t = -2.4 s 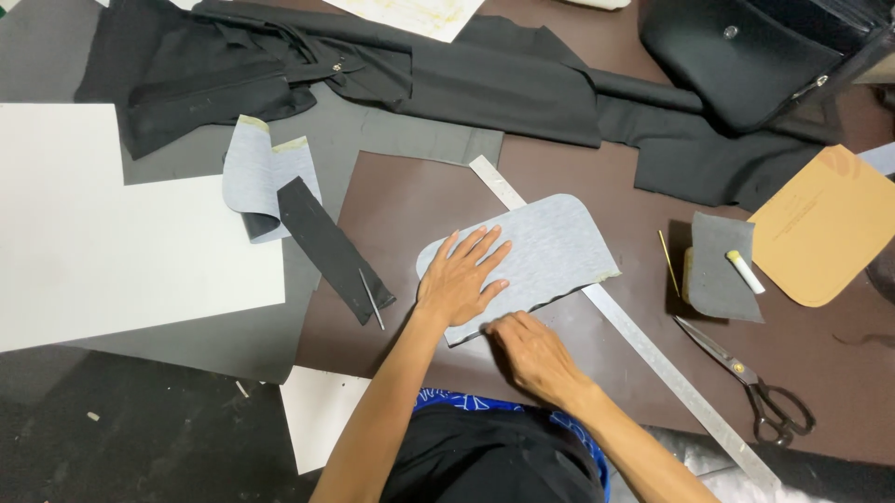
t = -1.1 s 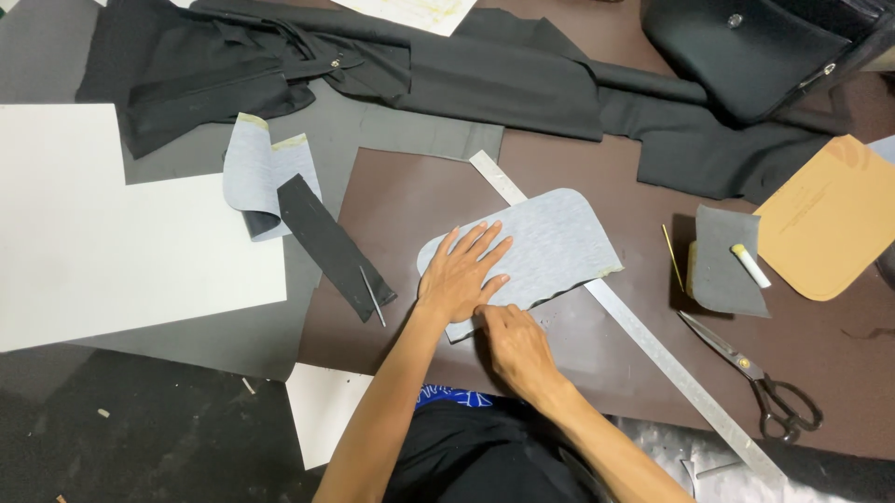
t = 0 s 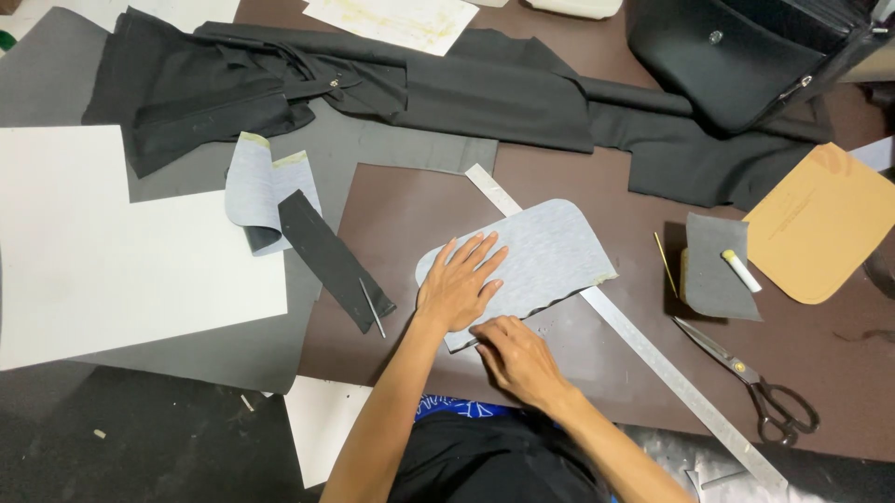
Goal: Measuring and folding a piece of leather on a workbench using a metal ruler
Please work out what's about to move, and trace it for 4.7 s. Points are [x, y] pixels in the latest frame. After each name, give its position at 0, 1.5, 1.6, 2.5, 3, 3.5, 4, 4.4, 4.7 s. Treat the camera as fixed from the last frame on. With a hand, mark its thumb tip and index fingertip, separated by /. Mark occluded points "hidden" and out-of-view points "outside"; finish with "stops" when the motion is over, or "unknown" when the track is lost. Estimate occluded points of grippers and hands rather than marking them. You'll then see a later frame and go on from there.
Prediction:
right hand: [477, 347]/[474, 336] [477, 342]/[476, 320] [473, 346]/[471, 329] [474, 348]/[472, 327] [480, 359]/[478, 344] [470, 349]/[465, 340] [477, 375]/[459, 350] [473, 383]/[453, 349] [475, 388]/[455, 356]

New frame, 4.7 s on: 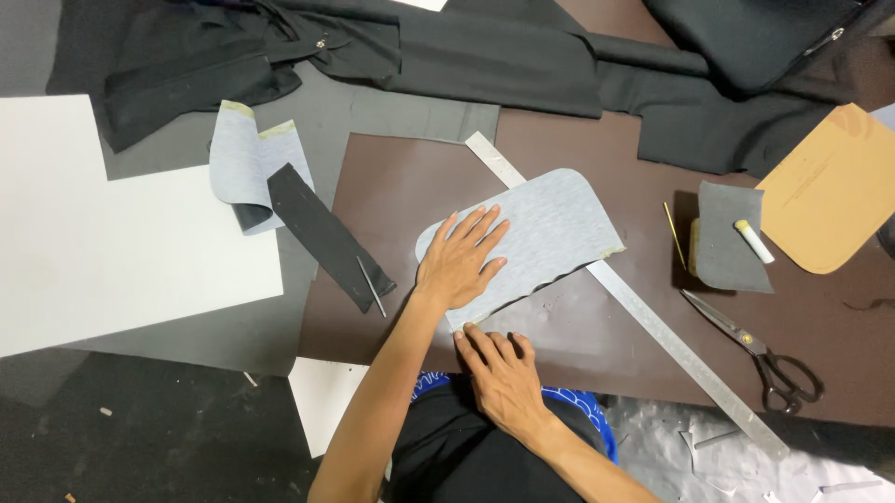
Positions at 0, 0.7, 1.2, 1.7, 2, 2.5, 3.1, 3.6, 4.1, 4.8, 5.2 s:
light gray leather panel with rounded corners: [519, 247] [521, 247] [522, 248] [523, 248] [524, 246] [524, 246] [525, 249] [521, 251] [463, 240] stops
left hand: [502, 258]/[507, 221] [503, 259]/[508, 222] [503, 262]/[509, 222] [505, 264]/[509, 225] [505, 264]/[508, 224] [510, 267]/[510, 222] [501, 254]/[499, 218] [465, 222]/[441, 225] [460, 224]/[455, 199] [489, 243]/[483, 212] [493, 247]/[482, 210]
right hand: [479, 366]/[459, 334] [482, 366]/[464, 329] [481, 369]/[467, 335] [502, 343]/[492, 314] [499, 342]/[492, 315] [505, 339]/[506, 312] [511, 330]/[516, 304] [516, 328]/[517, 307] [477, 346]/[480, 319] [479, 315]/[472, 293] [492, 300]/[490, 276]

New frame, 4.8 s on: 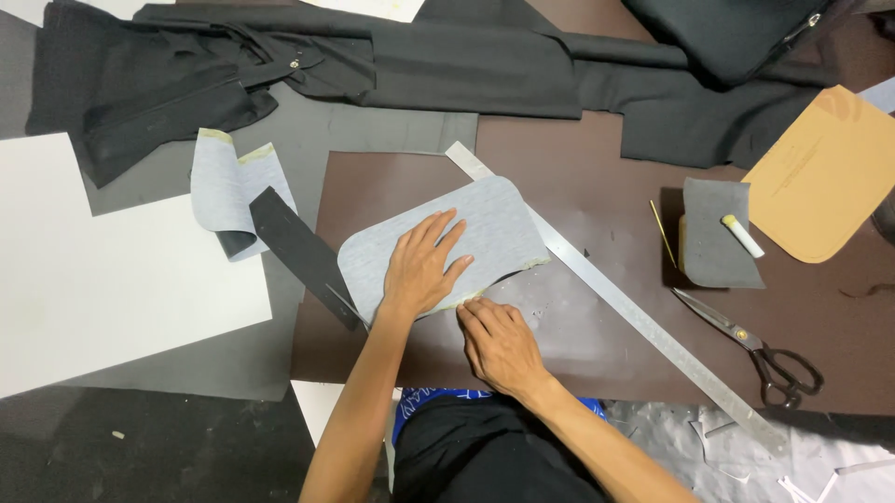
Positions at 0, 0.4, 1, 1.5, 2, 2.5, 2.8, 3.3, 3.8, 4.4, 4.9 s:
left hand: [471, 257]/[463, 225] [475, 261]/[463, 223] [503, 254]/[469, 209] [503, 251]/[477, 208] [507, 255]/[482, 209] [508, 254]/[481, 210] [521, 251]/[483, 210] [525, 251]/[483, 209] [532, 255]/[483, 208] [482, 270]/[467, 221] [495, 301]/[463, 226]
right hand: [465, 330]/[457, 308] [477, 315]/[474, 291] [486, 303]/[488, 280] [513, 284]/[505, 273] [509, 286]/[504, 285] [517, 293]/[507, 276] [530, 278]/[521, 278] [533, 288]/[522, 282] [541, 298]/[530, 277] [540, 295]/[540, 272] [517, 305]/[517, 294]

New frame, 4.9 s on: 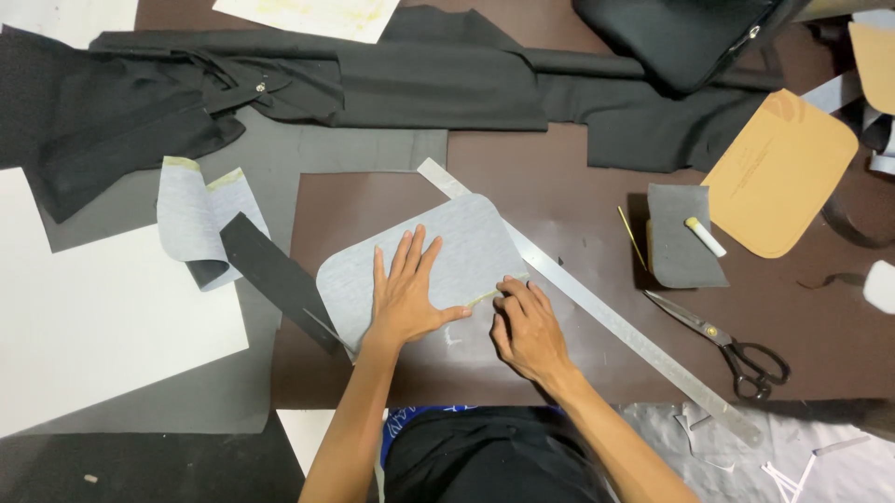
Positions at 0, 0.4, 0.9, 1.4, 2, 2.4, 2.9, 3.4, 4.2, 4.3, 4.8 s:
light gray leather panel with rounded corners: [422, 275] [422, 271] [421, 279] [437, 319] [455, 320] [430, 312] stops
long metal ruler: [586, 299] [592, 302] [597, 301] [604, 304] [599, 295] [597, 292] [602, 313] [555, 384] [598, 381] [597, 378] [590, 367]
left hand: [474, 313]/[439, 240] [407, 262]/[383, 231] [398, 263]/[379, 251] [395, 318]/[372, 290] [426, 334]/[416, 301] [411, 333]/[365, 290] [403, 334]/[375, 292] [382, 340]/[329, 320] [380, 339]/[352, 315] [371, 339]/[352, 317] [385, 336]/[346, 319]
right hand: [497, 315]/[496, 304] [576, 300]/[585, 273] [580, 295]/[584, 288] [576, 296]/[593, 286] [572, 284]/[586, 272] [572, 283]/[585, 270] [590, 314]/[589, 296] [519, 377]/[531, 375] [565, 380]/[572, 380] [560, 377]/[567, 375] [556, 379]/[557, 352]

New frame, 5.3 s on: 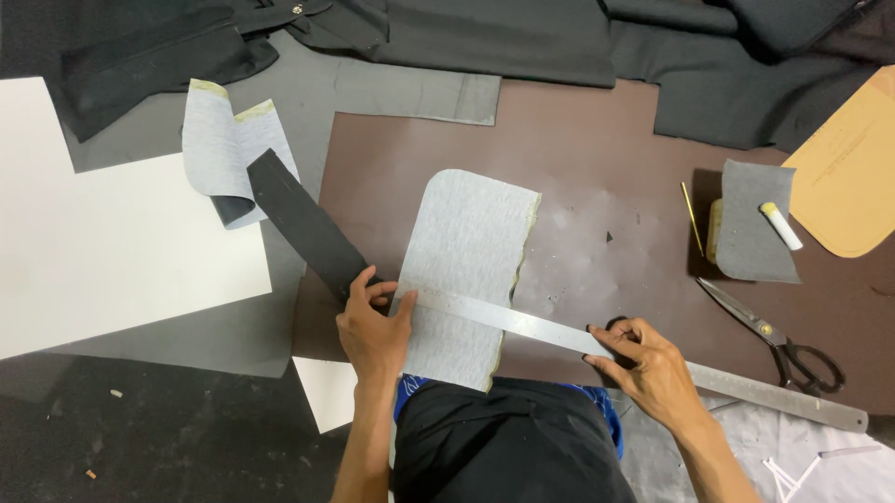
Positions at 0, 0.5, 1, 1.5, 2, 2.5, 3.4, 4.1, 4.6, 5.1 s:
long metal ruler: [626, 354] [624, 347] [622, 344] [619, 343] [615, 342] [616, 343] [619, 340] [619, 338] [628, 343] [678, 382]
left hand: [413, 293]/[374, 269] [412, 294]/[372, 264] [411, 294]/[370, 265] [411, 293]/[370, 265] [413, 298]/[380, 271] [480, 306]/[494, 315] [485, 304]/[496, 316] [480, 297]/[496, 313] [474, 303]/[498, 316] [433, 304]/[438, 283]
right hand: [592, 362]/[595, 328] [593, 358]/[594, 323] [594, 357]/[594, 323] [593, 356]/[595, 324] [593, 356]/[591, 330] [594, 356]/[592, 329] [594, 353]/[590, 327] [594, 353]/[591, 327] [596, 353]/[592, 328] [618, 376]/[620, 342]

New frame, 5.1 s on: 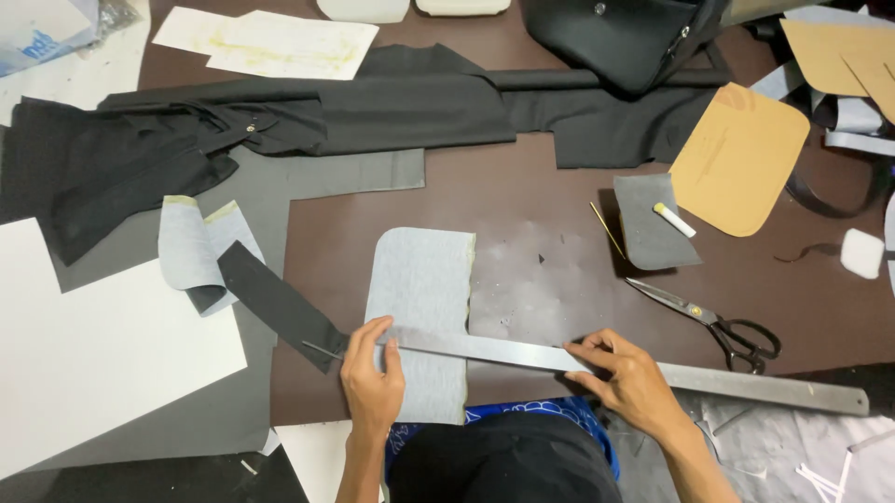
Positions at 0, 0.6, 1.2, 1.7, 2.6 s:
light gray leather panel with rounded corners: [420, 324] [425, 325] [439, 282] [114, 273] [109, 293]
long metal ruler: [615, 366] [599, 297] [601, 294] [589, 284] [590, 275]
left hand: [389, 340]/[391, 321] [395, 327]/[368, 299] [400, 271]/[403, 258] [16, 288]/outside [262, 302]/[202, 288]
right hand: [570, 376]/[566, 345] [565, 279]/[576, 260] [559, 271]/[570, 257] [559, 267]/[567, 251] [562, 261]/[573, 245]

